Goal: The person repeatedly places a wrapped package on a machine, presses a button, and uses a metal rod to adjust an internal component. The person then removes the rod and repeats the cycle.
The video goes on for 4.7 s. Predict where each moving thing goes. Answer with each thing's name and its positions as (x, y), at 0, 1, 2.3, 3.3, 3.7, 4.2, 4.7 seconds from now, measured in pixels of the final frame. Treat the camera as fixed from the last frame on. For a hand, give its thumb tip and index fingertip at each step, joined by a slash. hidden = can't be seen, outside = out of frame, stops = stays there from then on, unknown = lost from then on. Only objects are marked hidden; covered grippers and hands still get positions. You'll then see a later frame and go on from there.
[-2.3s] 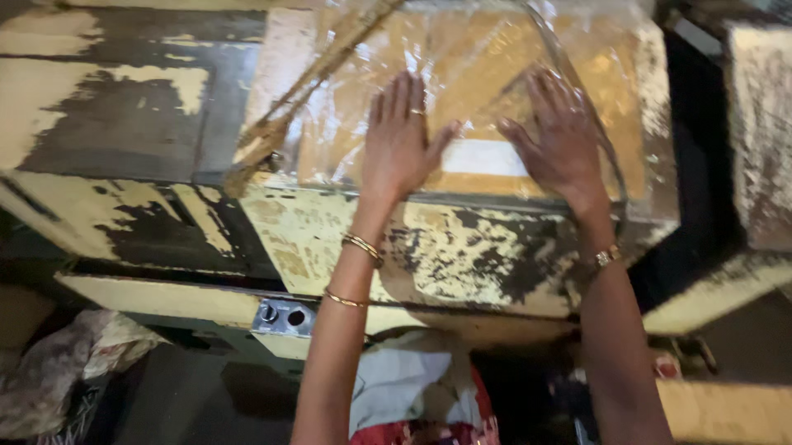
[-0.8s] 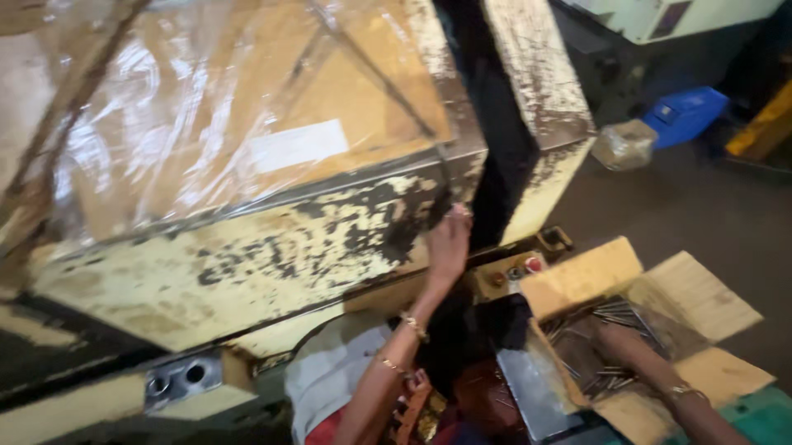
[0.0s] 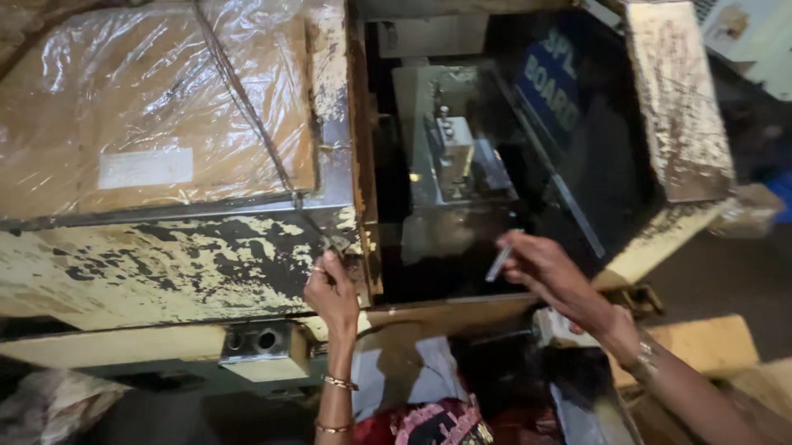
sliding machine door with plastic-wrapped cardboard cover: (142, 142) (165, 152) (172, 160) (166, 158) (164, 158) (161, 157) (154, 159)
short steel rod: (501, 260) hidden hidden (419, 122) (417, 117) (420, 123) (424, 117)
short steel rod: (413, 177) (404, 113) (408, 119) (408, 113) (409, 113) (410, 113) (405, 107)
left hand: (330, 257)/(344, 271) (339, 263)/(345, 279) (344, 270)/(349, 283) (346, 275)/(340, 277) (343, 272)/(348, 288) stops
right hand: (517, 239)/(503, 250) (416, 104)/(410, 106) (417, 109)/(414, 106) (423, 109)/(419, 107) (426, 109)/(421, 105) (428, 109)/(418, 111) (415, 107)/(413, 110)

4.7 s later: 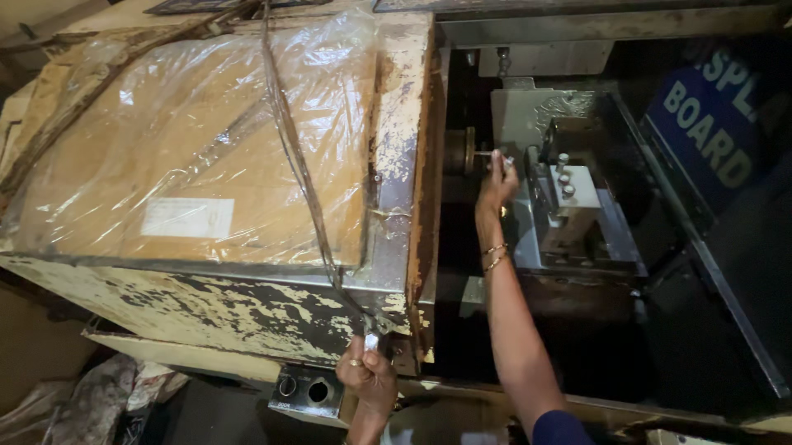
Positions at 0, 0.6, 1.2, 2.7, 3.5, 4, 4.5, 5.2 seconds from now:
sliding machine door with plastic-wrapped cardboard cover: (204, 192) (238, 189) (244, 170) (282, 184) (250, 200) (199, 211) outside outside
short steel rod: (505, 166) (494, 159) (483, 153) (468, 156) hidden hidden hidden hidden
short steel rod: (484, 153) (492, 156) (500, 159) (604, 345) outside outside hidden hidden
black rotary clamp switch: (287, 386) (287, 386) (289, 367) hidden hidden hidden (67, 387) (67, 387)
left hand: (366, 349)/(374, 361) (397, 335)/(394, 337) (292, 368)/(291, 367) (337, 339)/(338, 340) (428, 365)/(420, 370) (483, 369)/(469, 372) (411, 409)/(398, 402) (220, 164)/(184, 119)
right hand: (497, 152)/(493, 155) (490, 158)/(490, 158) (493, 155)/(487, 156) (601, 362)/(616, 346) outside outside outside (274, 150)/(316, 86)

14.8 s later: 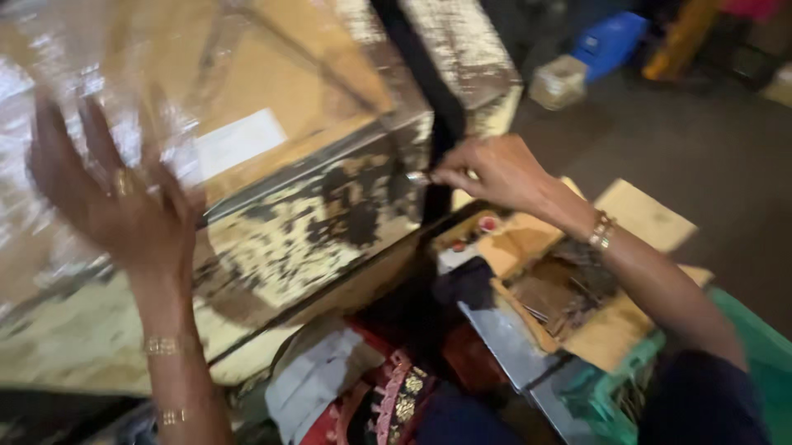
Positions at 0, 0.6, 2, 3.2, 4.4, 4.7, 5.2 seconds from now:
sliding machine door with plastic-wrapped cardboard cover: (204, 130) (198, 127) (88, 161) (134, 132) (151, 124) (148, 131) (148, 131)
short steel rod: hidden hidden (364, 69) (331, 72) (347, 72) hidden hidden
short steel rod: hidden hidden (448, 155) (342, 78) (330, 62) (327, 58) (335, 59)
black rotary clamp switch: (162, 413) (162, 413) (162, 413) (162, 413) (162, 413) (162, 413) (263, 336)
left hand: (169, 170)/(118, 128) (417, 201)/(401, 198) (327, 230)/(320, 241) (336, 232)/(343, 247) (339, 230)/(340, 236) (345, 253)/(326, 252) (270, 342)/(265, 346)
right hand: (447, 181)/(451, 176) (549, 267)/(556, 256) (440, 151)/(425, 162) (348, 65)/(335, 68) (332, 66)/(330, 71) (329, 65)/(326, 59) (334, 68)/(330, 57)

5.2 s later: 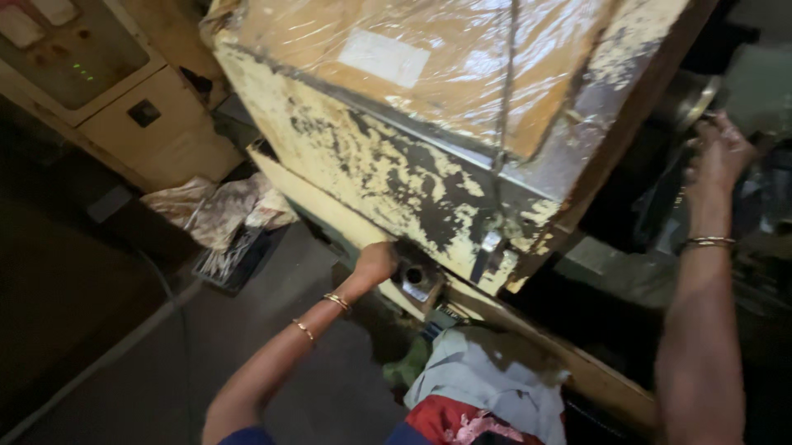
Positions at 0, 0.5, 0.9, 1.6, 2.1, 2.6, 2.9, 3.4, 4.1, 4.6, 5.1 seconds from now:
sliding machine door with plastic-wrapped cardboard cover: (396, 49) (396, 49) (396, 49) (470, 116) (458, 76) (473, 70) (490, 74) (502, 71) stops
short steel rod: (710, 116) (688, 119) (688, 124) (667, 101) hidden hidden hidden hidden hidden hidden hidden
black rotary clamp switch: (394, 256) (378, 262) hidden hidden hidden hidden hidden hidden (253, 190) stops
left hand: (391, 264)/(387, 262) (374, 266)/(372, 265) (413, 272)/(405, 267) (445, 216)/(445, 217) (507, 270)/(489, 283) (585, 311)/(560, 305) (588, 303)/(565, 301) (553, 325)/(532, 309) (428, 259)/(432, 246) (400, 60)/(398, 2) (414, 30)/outside
right hand: (699, 125)/(712, 111) (675, 134)/(693, 117) (667, 143)/(690, 124) outside outside outside/(639, 428) outside outside outside (494, 136)/(537, 93) (464, 17)/outside

